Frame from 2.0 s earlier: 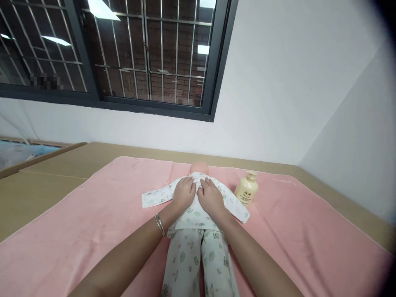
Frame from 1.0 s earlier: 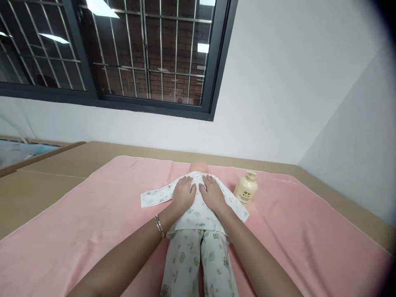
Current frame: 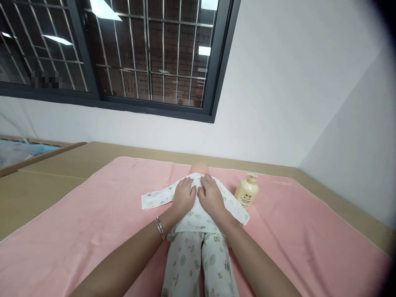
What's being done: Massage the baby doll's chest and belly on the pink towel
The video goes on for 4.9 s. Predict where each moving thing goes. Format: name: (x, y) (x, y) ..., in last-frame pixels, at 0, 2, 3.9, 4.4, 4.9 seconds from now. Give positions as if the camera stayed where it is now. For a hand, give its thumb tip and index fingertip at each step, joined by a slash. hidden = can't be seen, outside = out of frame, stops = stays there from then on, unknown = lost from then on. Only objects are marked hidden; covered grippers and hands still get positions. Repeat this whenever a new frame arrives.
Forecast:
left hand: (194, 186)/(195, 180) (227, 165)/(236, 167) (208, 186)/(224, 176) unknown

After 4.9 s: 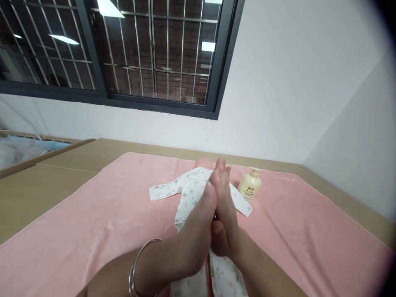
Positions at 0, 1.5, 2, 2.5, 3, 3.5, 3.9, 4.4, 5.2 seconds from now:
right hand: (215, 224)/(220, 172) (205, 179)/(208, 172) (206, 178)/(210, 172) (206, 177)/(208, 170) (206, 180)/(208, 179) (207, 177)/(208, 172) (206, 180)/(208, 176) (206, 178)/(208, 171) (206, 178)/(207, 171)

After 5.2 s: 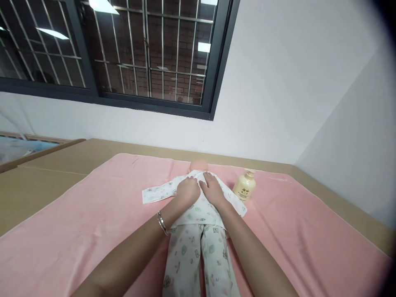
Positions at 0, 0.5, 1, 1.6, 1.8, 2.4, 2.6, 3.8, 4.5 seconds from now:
left hand: (196, 182)/(196, 183) (195, 179)/(194, 176) (196, 179)/(194, 173) (196, 181)/(197, 174) (198, 186)/(200, 181) (195, 179)/(195, 174) (199, 184)/(199, 179) (194, 180)/(195, 174) (192, 178)/(193, 171)

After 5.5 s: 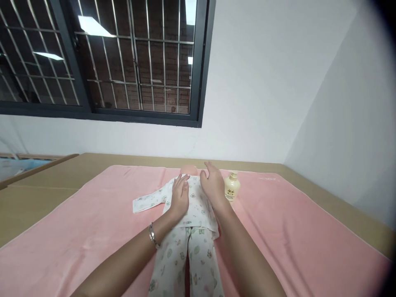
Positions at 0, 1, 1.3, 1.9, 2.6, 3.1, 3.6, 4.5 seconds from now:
left hand: (186, 181)/(191, 176) (211, 170)/(221, 171) (199, 178)/(210, 181) (148, 155)/(175, 152) (180, 174)/(202, 167) unknown
right hand: (205, 171)/(204, 162) (231, 176)/(228, 175) (217, 173)/(217, 171) (159, 196)/(173, 165) (175, 194)/(179, 163) (142, 238)/(147, 191) (185, 187)/(183, 168) (182, 195)/(180, 185)

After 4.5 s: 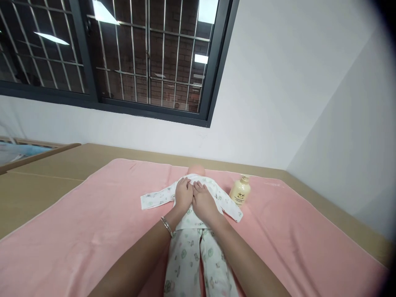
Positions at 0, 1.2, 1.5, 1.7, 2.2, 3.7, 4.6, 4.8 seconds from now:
left hand: (189, 184)/(193, 181) (196, 186)/(196, 187) (193, 185)/(192, 179) (193, 185)/(194, 179) (195, 186)/(195, 186) stops
right hand: (194, 194)/(191, 184) (203, 187)/(201, 179) (201, 189)/(201, 187) (200, 189)/(200, 188) (201, 187)/(201, 179) (200, 187)/(201, 178) (201, 186)/(199, 182) (201, 186)/(200, 182)

